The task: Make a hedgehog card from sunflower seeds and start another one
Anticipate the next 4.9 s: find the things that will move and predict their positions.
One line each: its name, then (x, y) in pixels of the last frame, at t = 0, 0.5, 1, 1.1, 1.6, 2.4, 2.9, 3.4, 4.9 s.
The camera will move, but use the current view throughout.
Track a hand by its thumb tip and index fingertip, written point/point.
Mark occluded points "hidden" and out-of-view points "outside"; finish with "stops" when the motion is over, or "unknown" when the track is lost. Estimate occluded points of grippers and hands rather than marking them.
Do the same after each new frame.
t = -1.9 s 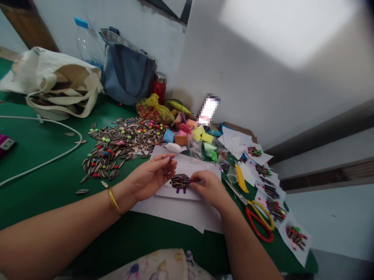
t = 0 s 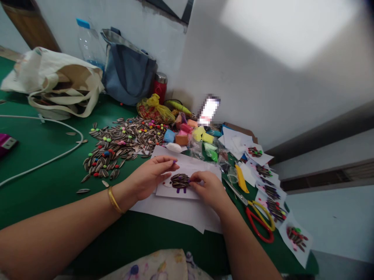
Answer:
left hand: (175, 162)/(174, 161) (175, 162)/(175, 161) (176, 162)/(174, 161) (175, 162)/(174, 161) (175, 162)/(175, 161) (176, 169)/(180, 168) (180, 187)/(187, 181) (180, 187)/(188, 181) (187, 191)/(182, 192)
right hand: (192, 183)/(189, 181) (192, 181)/(190, 181) (195, 181)/(192, 184) (196, 181)/(193, 184) (193, 182)/(193, 183) (193, 182)/(190, 182) (192, 181)/(190, 181) (195, 179)/(190, 177) (187, 190)/(182, 186)

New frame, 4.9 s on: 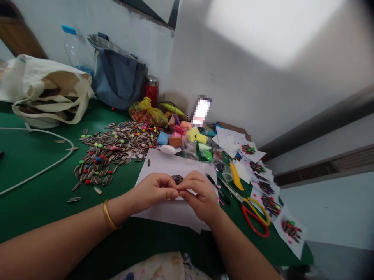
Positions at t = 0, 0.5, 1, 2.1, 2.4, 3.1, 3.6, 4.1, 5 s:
sunflower seed hedgehog card with purple legs: (176, 180) (176, 180) (176, 180) (176, 180) (176, 180) (176, 180) (176, 180) (175, 185) (207, 185)
small clear plastic bag: hidden hidden (209, 158) (182, 182) (182, 183) (181, 171) (191, 169) (199, 167) (199, 167)
small lump of purple clay: hidden (174, 180) (168, 164) (176, 179) (178, 181) hidden hidden hidden hidden
left hand: (180, 193)/(176, 194) (179, 185)/(178, 183) (169, 165)/(171, 160) (174, 181)/(176, 179) (176, 187)/(179, 182) (174, 182)/(185, 176) (164, 173)/(166, 168) (162, 176)/(165, 170) (163, 168)/(163, 167)
right hand: (180, 192)/(175, 188) (193, 179)/(188, 165) (213, 165)/(210, 162) (187, 176)/(183, 177) (186, 175)/(183, 175) (183, 178)/(182, 169) (204, 169)/(204, 157) (192, 190)/(195, 172) (217, 187)/(219, 187)

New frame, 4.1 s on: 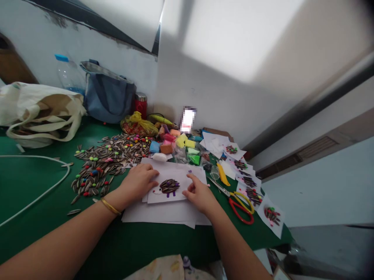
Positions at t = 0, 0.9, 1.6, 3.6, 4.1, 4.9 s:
sunflower seed hedgehog card with purple legs: (169, 187) (195, 183) (254, 193) hidden hidden (241, 165)
small blank white card: hidden hidden hidden (191, 188) (187, 192) (179, 197)
left hand: (157, 182)/(159, 176) (157, 175)/(157, 174) (158, 177)/(158, 176) (176, 173)/(173, 176) unknown
right hand: (185, 192)/(186, 175) (206, 186)/(209, 186) (260, 179)/(257, 179) unknown

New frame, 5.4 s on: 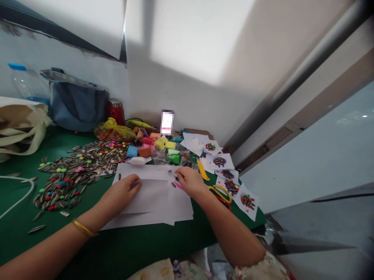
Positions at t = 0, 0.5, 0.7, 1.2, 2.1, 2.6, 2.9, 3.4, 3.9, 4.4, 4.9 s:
small blank white card: (146, 196) (149, 201) (153, 198) (140, 195) stops
black pen: (185, 187) (185, 187) (185, 187) (182, 182) (188, 168) (168, 184) (160, 195) (159, 194) (156, 192) (154, 193) (160, 190)
left hand: (140, 186)/(140, 182) (142, 217)/(151, 205) (147, 222)/(156, 207) (140, 204)/(147, 191) (137, 209)/(141, 189) (135, 206)/(141, 189) (131, 204)/(140, 188) (131, 200)/(140, 188) (133, 197)/(140, 186) stops
right hand: (178, 174)/(174, 175) (186, 161)/(182, 161) (185, 165)/(183, 167) (184, 183)/(183, 183) (174, 168)/(171, 167) (152, 187)/(153, 185) (144, 197)/(140, 196) (144, 196)/(140, 197) (143, 194)/(141, 193) (143, 192)/(141, 192) (147, 188)/(144, 190)

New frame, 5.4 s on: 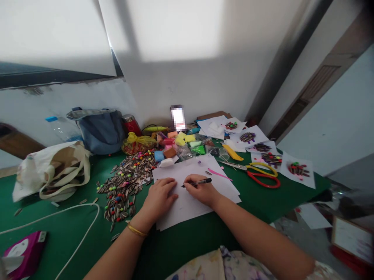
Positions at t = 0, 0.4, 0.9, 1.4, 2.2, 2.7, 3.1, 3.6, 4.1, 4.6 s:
black pen: (197, 183) (198, 182) (199, 188) (196, 190) stops
left hand: (175, 195)/(177, 183) (174, 192)/(179, 182) (177, 197)/(179, 183) (174, 195)/(179, 183) (177, 203)/(179, 182) stops
right hand: (185, 184)/(183, 186) (186, 185)/(184, 185) (187, 190)/(186, 188) (185, 191)/(185, 192) stops

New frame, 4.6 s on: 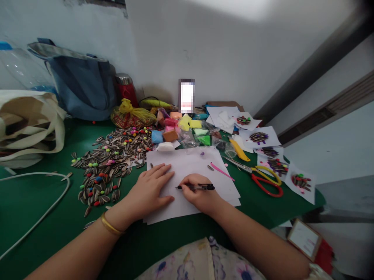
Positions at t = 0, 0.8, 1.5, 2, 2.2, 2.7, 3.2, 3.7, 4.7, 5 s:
black pen: (195, 187) (198, 183) (197, 183) (195, 188) (195, 189) (196, 188) (200, 185) (202, 182) (198, 181) (199, 180)
right hand: (184, 186)/(181, 187) (187, 180)/(183, 182) (186, 180)/(182, 181) (183, 188)/(179, 189) (182, 188)/(178, 189) (184, 188)/(180, 189) (190, 185)/(185, 188) (193, 183)/(189, 186) (187, 179)/(183, 180) (188, 178)/(184, 180)

